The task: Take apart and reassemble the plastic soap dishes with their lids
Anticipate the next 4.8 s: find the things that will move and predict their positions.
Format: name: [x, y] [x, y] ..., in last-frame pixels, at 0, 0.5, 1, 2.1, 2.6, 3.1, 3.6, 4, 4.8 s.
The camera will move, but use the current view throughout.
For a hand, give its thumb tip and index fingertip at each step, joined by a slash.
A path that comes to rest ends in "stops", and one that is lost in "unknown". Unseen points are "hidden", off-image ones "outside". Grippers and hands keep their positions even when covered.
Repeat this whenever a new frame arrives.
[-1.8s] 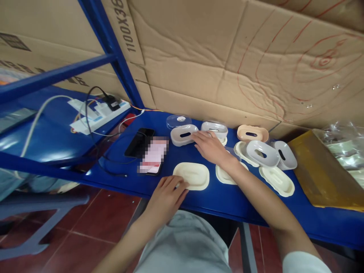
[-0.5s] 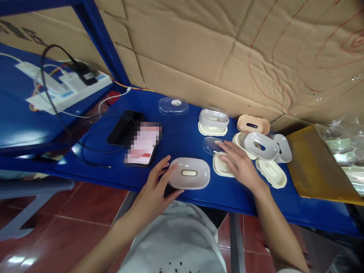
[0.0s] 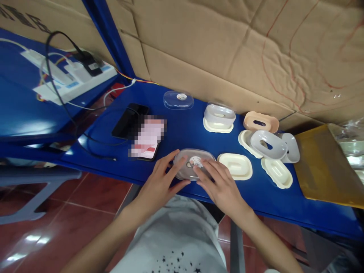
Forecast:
gray slotted soap tray: [194, 166] [193, 167] [193, 167] [187, 142] stops
clear lid with sticker: [194, 163] [193, 165] [193, 165] [188, 139] stops
gray slotted soap tray: [268, 145] [268, 145] [268, 145] [260, 142] [217, 171] stops
cream soap dish base: [235, 166] [235, 166] [235, 166] [222, 169] [219, 175] [221, 177] [220, 175] [218, 175] hidden
clear lid with sticker: [220, 113] [220, 113] [220, 113] [220, 113] [220, 113] [220, 113] [220, 113] [220, 113] [218, 170]
left hand: [185, 179]/[187, 157] [184, 181]/[183, 160] [183, 181]/[182, 162] [202, 180]/[209, 174] [203, 181]/[211, 170] [203, 184]/[211, 174] [203, 183]/[211, 173] [204, 184]/[209, 173] [205, 185]/[208, 164]
right hand: [201, 181]/[193, 168] [206, 181]/[190, 172] [205, 181]/[189, 175] [257, 159]/[253, 149] [217, 188]/[206, 175] [216, 193]/[208, 181] [235, 129]/[230, 116] [222, 114]/[222, 106] [219, 188]/[219, 173]

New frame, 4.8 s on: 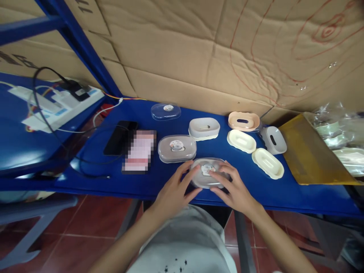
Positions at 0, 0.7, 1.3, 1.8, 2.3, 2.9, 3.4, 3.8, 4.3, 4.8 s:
gray slotted soap tray: [177, 149] [177, 149] [177, 149] [174, 128] stops
clear lid with sticker: [177, 146] [177, 146] [177, 146] [174, 125] stops
gray slotted soap tray: [209, 174] [206, 174] [195, 160] [198, 146] [198, 144] [199, 133] stops
clear lid with sticker: [209, 171] [205, 171] [195, 158] [197, 144] [198, 141] [200, 130] stops
gray slotted soap tray: [204, 127] [204, 127] [205, 126] [251, 129] [259, 139] [259, 139] [259, 139] [259, 139] [242, 160] [225, 175]
cream soap dish base: [241, 141] [241, 141] [241, 141] [241, 141] [241, 141] [241, 141] [244, 155] [234, 163] [232, 169] [221, 178]
cream soap dish base: [204, 135] [204, 135] [204, 135] [204, 135] [218, 132] [218, 166] [204, 169] [192, 159] [186, 156] [186, 156]
left hand: [200, 187]/[199, 167] [197, 185]/[199, 169] [186, 172]/[187, 159] [190, 154]/[195, 142] [198, 152]/[207, 145] [208, 177]/[212, 166] [193, 181]/[199, 169] [182, 171]/[185, 163] [219, 190]/[221, 183] [209, 186]/[213, 180]
right hand: [214, 188]/[210, 174] [219, 182]/[212, 168] [205, 137]/[201, 130] [241, 139]/[237, 129] [220, 145]/[217, 141] [234, 182]/[225, 178] [241, 168]/[235, 160] [244, 163]/[241, 152] [250, 179]/[244, 169] [227, 197]/[221, 188]

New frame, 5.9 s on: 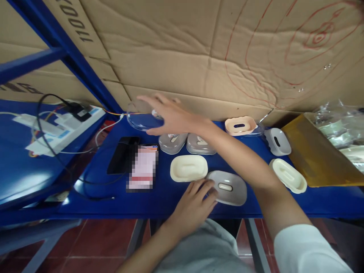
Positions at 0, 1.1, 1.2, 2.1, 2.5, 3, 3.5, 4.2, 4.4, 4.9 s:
gray slotted soap tray: [226, 187] [242, 191] [241, 191] [234, 192] [232, 189] [232, 181] [232, 143] [227, 144] stops
cream soap dish base: [226, 190] [244, 194] hidden hidden hidden hidden hidden hidden hidden hidden
clear lid with sticker: [146, 119] [250, 179] [246, 194] [235, 190] [233, 187] [233, 179] [232, 140] [227, 141] stops
peach slotted soap tray: [240, 125] [240, 125] [240, 125] [240, 125] [240, 125] [240, 125] [240, 125] [241, 126] [255, 132] [247, 171]
cream soap dish base: [189, 168] [189, 168] [189, 168] [189, 168] [189, 168] [189, 168] [207, 182] [218, 182] [218, 182] [221, 188]
left hand: [215, 201]/[218, 193] [230, 208]/[237, 191] [231, 214]/[239, 197] [223, 206]/[229, 200] [221, 201]/[231, 200] [212, 192]/[224, 189] [198, 201]/[215, 196] [213, 200]/[221, 193] [212, 199]/[218, 194] [212, 202]/[214, 202]
right hand: [151, 132]/[139, 100] [257, 195]/[263, 182] [256, 213]/[262, 199] [242, 210]/[238, 193] [243, 207]/[238, 193] [242, 197]/[238, 185] [238, 156]/[235, 140] [250, 135]/[245, 132] [263, 147]/[261, 142] [262, 171]/[260, 157]

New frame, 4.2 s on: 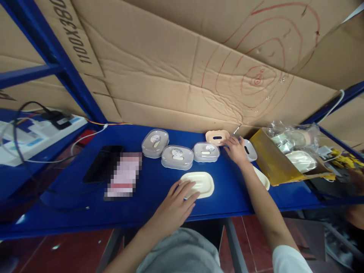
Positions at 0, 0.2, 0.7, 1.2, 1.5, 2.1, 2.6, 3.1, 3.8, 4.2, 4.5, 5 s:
peach slotted soap tray: [218, 137] [228, 142] [223, 175] [223, 175] [199, 187] [198, 186] [197, 190] [195, 188] [196, 187] [194, 188] stops
cream soap dish base: [197, 184] [197, 184] [200, 189] [199, 188] [199, 195] [198, 195] [197, 191] [195, 190] [196, 189] hidden hidden hidden
clear lid with sticker: [228, 140] [228, 140] [228, 140] [228, 140] [228, 140] [228, 140] [228, 140] [227, 141] [210, 179] [195, 185] stops
left hand: [192, 202]/[200, 195] [191, 201]/[197, 196] [191, 203]/[194, 204] [188, 200]/[193, 185] [187, 201]/[196, 191] [188, 200]/[194, 190] [186, 205]/[195, 198] [185, 203]/[193, 198] [181, 204]/[187, 192] [187, 203]/[197, 191] [185, 202]/[193, 190] [183, 201]/[190, 192]
right hand: [225, 144]/[222, 142] [234, 153]/[234, 150] [234, 173]/[233, 163] [225, 192]/[223, 177] [210, 203]/[201, 198] [206, 204]/[199, 192] [213, 200]/[204, 191] [227, 147]/[225, 143] [213, 192]/[212, 173] [205, 200]/[194, 192] [202, 199]/[191, 191] [202, 203]/[196, 192]

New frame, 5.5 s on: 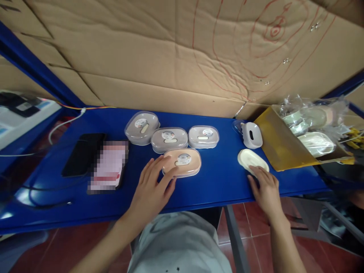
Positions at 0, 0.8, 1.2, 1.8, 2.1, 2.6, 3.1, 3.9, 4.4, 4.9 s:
gray slotted soap tray: [169, 140] [169, 140] [169, 140] [169, 140] [169, 140] [169, 140] [169, 140] [169, 140] [169, 140] [177, 138]
clear lid with sticker: [169, 137] [169, 137] [169, 137] [169, 137] [169, 137] [169, 137] [169, 137] [169, 137] [177, 128] [171, 120]
clear lid with sticker: [204, 134] [204, 134] [204, 134] [204, 134] [204, 134] [204, 134] [204, 134] [204, 134] [214, 125] [224, 126]
peach slotted soap tray: [181, 164] [169, 164] stops
clear lid with sticker: [182, 162] [169, 162] [169, 162] [169, 162] [169, 162] [169, 162] [169, 162] [190, 158] [192, 166] [192, 166]
gray slotted soap tray: [252, 135] [225, 159] [206, 176] [204, 181] [203, 181] [202, 183] [200, 184] [225, 158] stops
cream soap dish base: [253, 162] [207, 177] [206, 179] [204, 184] [203, 183] hidden hidden hidden hidden hidden
clear lid with sticker: [241, 127] [241, 127] [241, 127] [237, 129] [241, 141] [202, 181] [196, 183] [233, 134] [249, 135] [249, 135]
left hand: [172, 179]/[179, 171] [192, 194]/[200, 188] [191, 197]/[200, 189] [189, 194]/[197, 191] [192, 196]/[198, 187] [193, 198]/[198, 183] [190, 196]/[196, 184] [195, 158]/[198, 148] [181, 133]/[179, 125] [180, 139]/[181, 138]
right hand: [250, 178]/[248, 168] [239, 178]/[236, 169] [225, 195]/[217, 192] [235, 142]/[240, 134] [238, 145]/[245, 140] [221, 198]/[214, 181] [211, 198]/[201, 186] [227, 134]/[224, 125] [213, 130]/[213, 123] [204, 142]/[202, 136]

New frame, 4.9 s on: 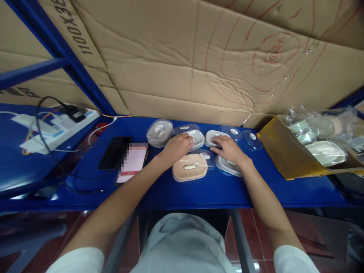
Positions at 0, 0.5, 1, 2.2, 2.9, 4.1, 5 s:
gray slotted soap tray: [160, 134] [160, 134] [160, 134] [160, 134] [160, 134] [160, 134] [166, 123]
gray slotted soap tray: [191, 140] [191, 140] [192, 138] [193, 133] stops
gray slotted soap tray: [217, 139] [222, 129] [232, 132] stops
peach slotted soap tray: [190, 168] [190, 168] [190, 168] [193, 168] [201, 144] [192, 149] [192, 149]
clear lid with sticker: [202, 159] [202, 159] [202, 159] [218, 163] [225, 159] [219, 157] [222, 156]
gray slotted soap tray: [230, 164] [230, 164] [232, 161] [249, 155] stops
left hand: [191, 144]/[191, 143] [192, 147]/[192, 144] [192, 140]/[192, 140] [193, 181]/[201, 169] [201, 153]/[212, 148] [176, 142]/[174, 136] [160, 125]/[163, 122]
right hand: [212, 148]/[210, 142] [222, 134]/[219, 130] [230, 153]/[227, 148] [218, 183]/[216, 169] [216, 172]/[213, 163] [216, 172]/[213, 166] [218, 172]/[215, 166]

